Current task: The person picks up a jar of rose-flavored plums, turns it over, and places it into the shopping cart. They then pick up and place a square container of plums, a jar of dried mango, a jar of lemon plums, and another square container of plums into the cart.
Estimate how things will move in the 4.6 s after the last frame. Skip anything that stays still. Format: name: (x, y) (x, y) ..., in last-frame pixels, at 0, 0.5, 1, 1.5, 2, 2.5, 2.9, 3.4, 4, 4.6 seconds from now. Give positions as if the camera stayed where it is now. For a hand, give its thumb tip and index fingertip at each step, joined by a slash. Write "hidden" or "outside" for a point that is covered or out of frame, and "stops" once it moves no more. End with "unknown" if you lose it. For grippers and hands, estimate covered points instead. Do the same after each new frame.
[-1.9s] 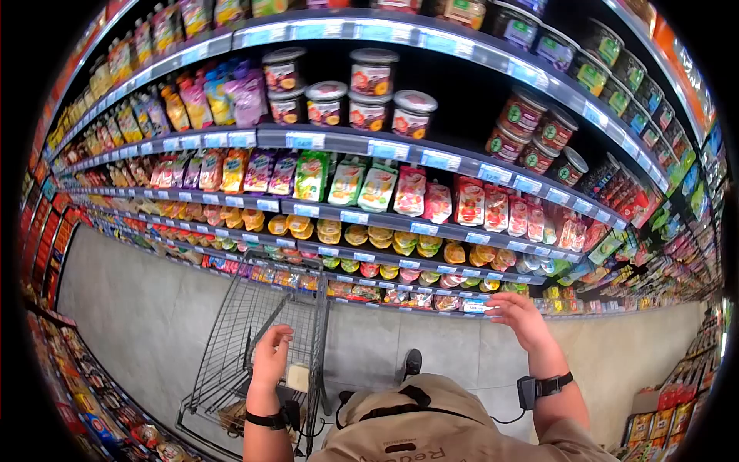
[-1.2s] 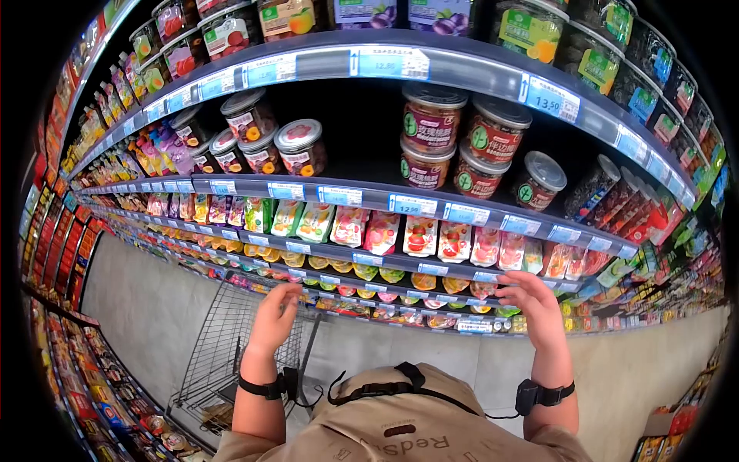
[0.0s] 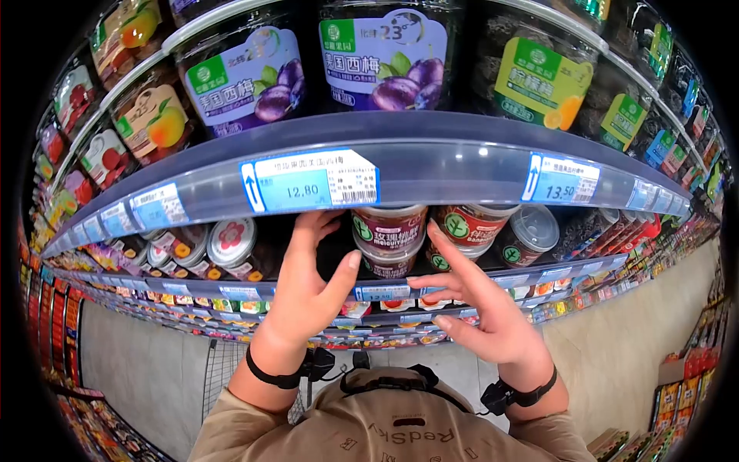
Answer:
purple-label clear jar of orange dried fruit: (389, 225) (392, 229) (375, 292) (365, 401) outside outside outside outside outside outside
left hand: (355, 252)/(330, 195) (393, 256)/(360, 186) (401, 326)/(334, 254) (374, 419)/(311, 355) outside/(283, 436) outside outside outside outside outside
right hand: (443, 317)/(439, 231) (432, 319)/(436, 226) (448, 382)/(428, 304) (437, 418)/(407, 371) outside/(302, 426) outside outside outside outside outside

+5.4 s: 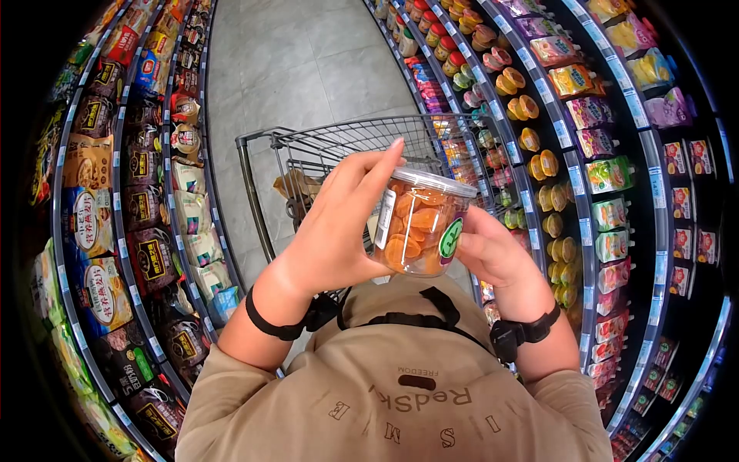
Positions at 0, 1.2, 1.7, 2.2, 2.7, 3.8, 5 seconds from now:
purple-label clear jar of orange dried fruit: (420, 223) (349, 220) (401, 224) (410, 202) (409, 193) (438, 175) (424, 193)
left hand: (411, 248)/(407, 140) (374, 257)/(320, 155) (402, 263)/(379, 151) (404, 230)/(382, 142) (407, 209)/(395, 134) (422, 215)/(410, 136) (419, 197)/(417, 188)
right hand: (457, 232)/(420, 197) (442, 274)/(423, 198) (425, 265)/(418, 202) (426, 243)/(439, 178) (443, 214)/(438, 164) (470, 183)/(438, 173) (429, 193)/(426, 191)

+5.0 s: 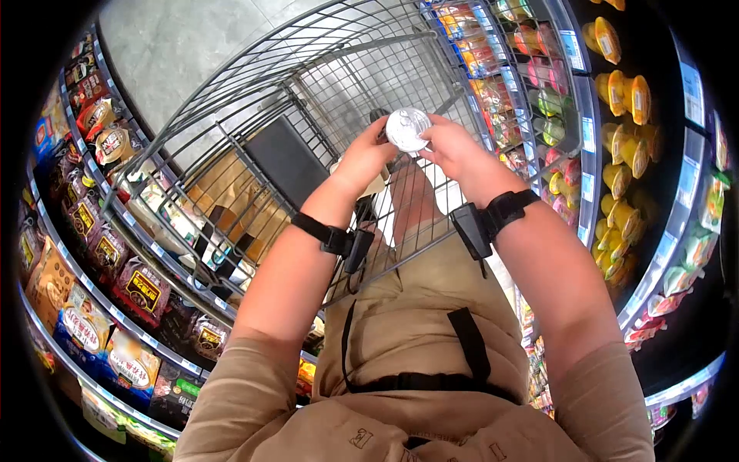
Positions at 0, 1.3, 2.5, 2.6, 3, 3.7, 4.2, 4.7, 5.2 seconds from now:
left hand: (398, 147)/(395, 117) outside outside outside outside outside/(568, 461) (590, 442)/(598, 439) (640, 426)/(649, 427) (655, 419)/(676, 414)
right hand: (417, 130)/(414, 117) (426, 134)/(424, 128) (502, 347)/(500, 321) (507, 362)/(507, 340) (536, 401)/(540, 389) (563, 418)/(570, 412) (582, 416)/(588, 410) (608, 433)/(627, 427) (626, 434)/(648, 426)

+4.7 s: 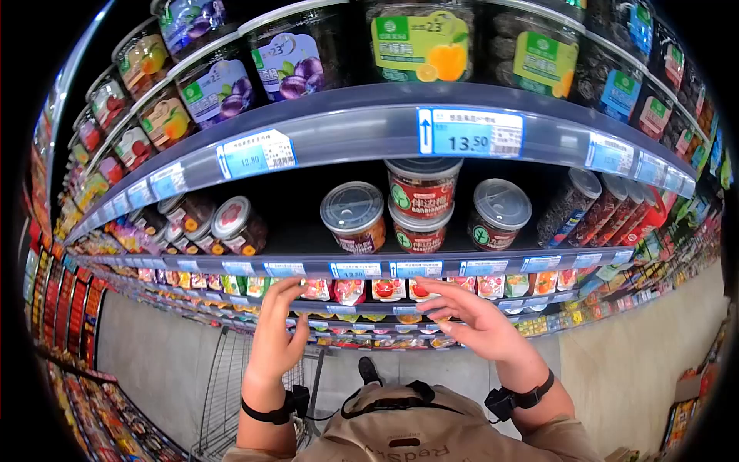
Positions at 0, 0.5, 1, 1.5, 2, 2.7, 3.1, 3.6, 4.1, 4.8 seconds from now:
purple-label clear jar of orange dried fruit: (353, 217) (353, 217) (340, 218) (342, 322) (375, 391) (248, 439) outside outside outside (211, 429)
left hand: (299, 316)/(304, 288) (343, 246)/(326, 191) (346, 252)/(321, 180) (353, 351)/(310, 279) (374, 404)/(348, 354) (242, 452)/(229, 424) outside/(193, 452) outside outside (209, 438)/(201, 428)
right hand: (443, 327)/(424, 282) (390, 300)/(380, 234) (388, 302)/(361, 259) (421, 369)/(385, 338) (409, 410)/(389, 359) (252, 441)/(248, 422) outside/(206, 450) outside outside (199, 422)/(211, 421)

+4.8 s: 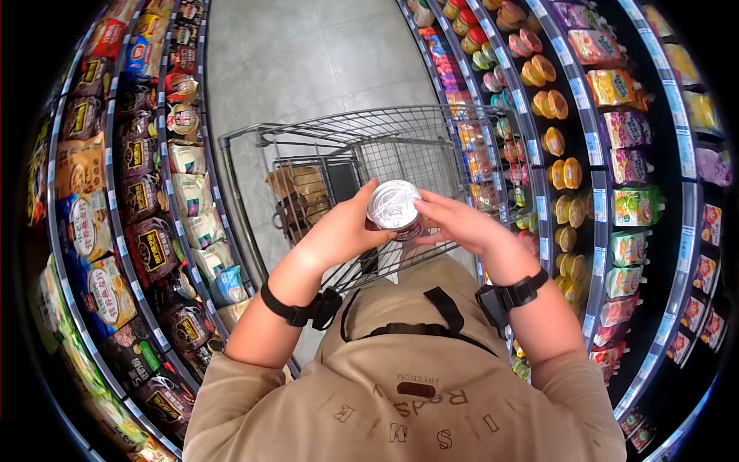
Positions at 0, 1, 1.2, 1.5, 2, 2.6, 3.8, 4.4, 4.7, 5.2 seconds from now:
purple-label clear jar of orange dried fruit: (396, 209) (447, 192) (450, 201) (446, 205) (434, 203) (434, 203) (434, 203) hidden hidden hidden
left hand: (392, 234)/(375, 179) (446, 191)/(445, 174) (448, 200)/(444, 186) (449, 204)/(442, 193) (419, 188)/(419, 188) (325, 205)/(328, 196) (393, 265)/(402, 253) (568, 357)/(576, 350) (591, 389)/(598, 382) (624, 425)/(632, 421)
right hand: (415, 199)/(404, 191) (457, 189)/(455, 188) (457, 195)/(456, 195) (452, 205)/(450, 205) (454, 202)/(451, 201) (476, 211)/(467, 205) (527, 379)/(526, 367) (539, 417)/(541, 410) (541, 426)/(544, 420) (583, 442)/(590, 437)

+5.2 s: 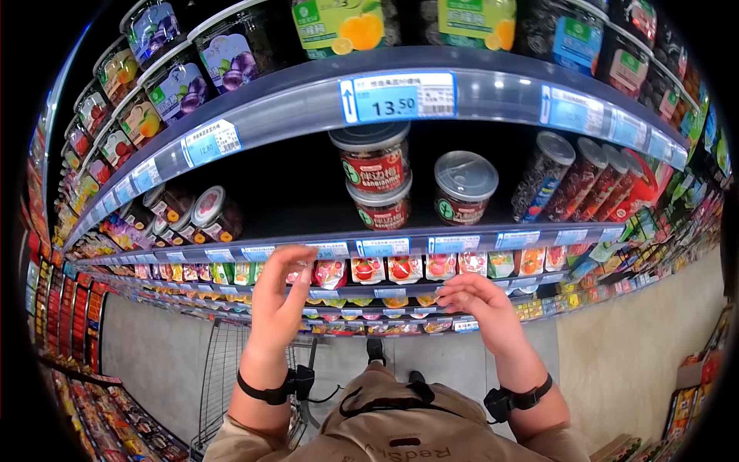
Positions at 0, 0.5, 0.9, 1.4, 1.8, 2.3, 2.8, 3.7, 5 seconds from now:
red-label clear jar of dark plums: (372, 157) (373, 171) (371, 173) (372, 208) (350, 300) (259, 370) (191, 435) outside (251, 410)
left hand: (309, 272)/(308, 249) (384, 190)/(364, 135) (382, 192)/(363, 139) (391, 272)/(350, 178) (356, 341)/(320, 268) (263, 389)/(246, 349) (190, 443)/(187, 424) outside (249, 417)/(247, 409)
right hand: (460, 293)/(448, 280) (408, 207)/(426, 140) (389, 196)/(415, 139) (383, 265)/(415, 181) (382, 316)/(385, 253) (281, 384)/(276, 331) (200, 440)/(192, 410) outside/(188, 460) (250, 408)/(254, 403)

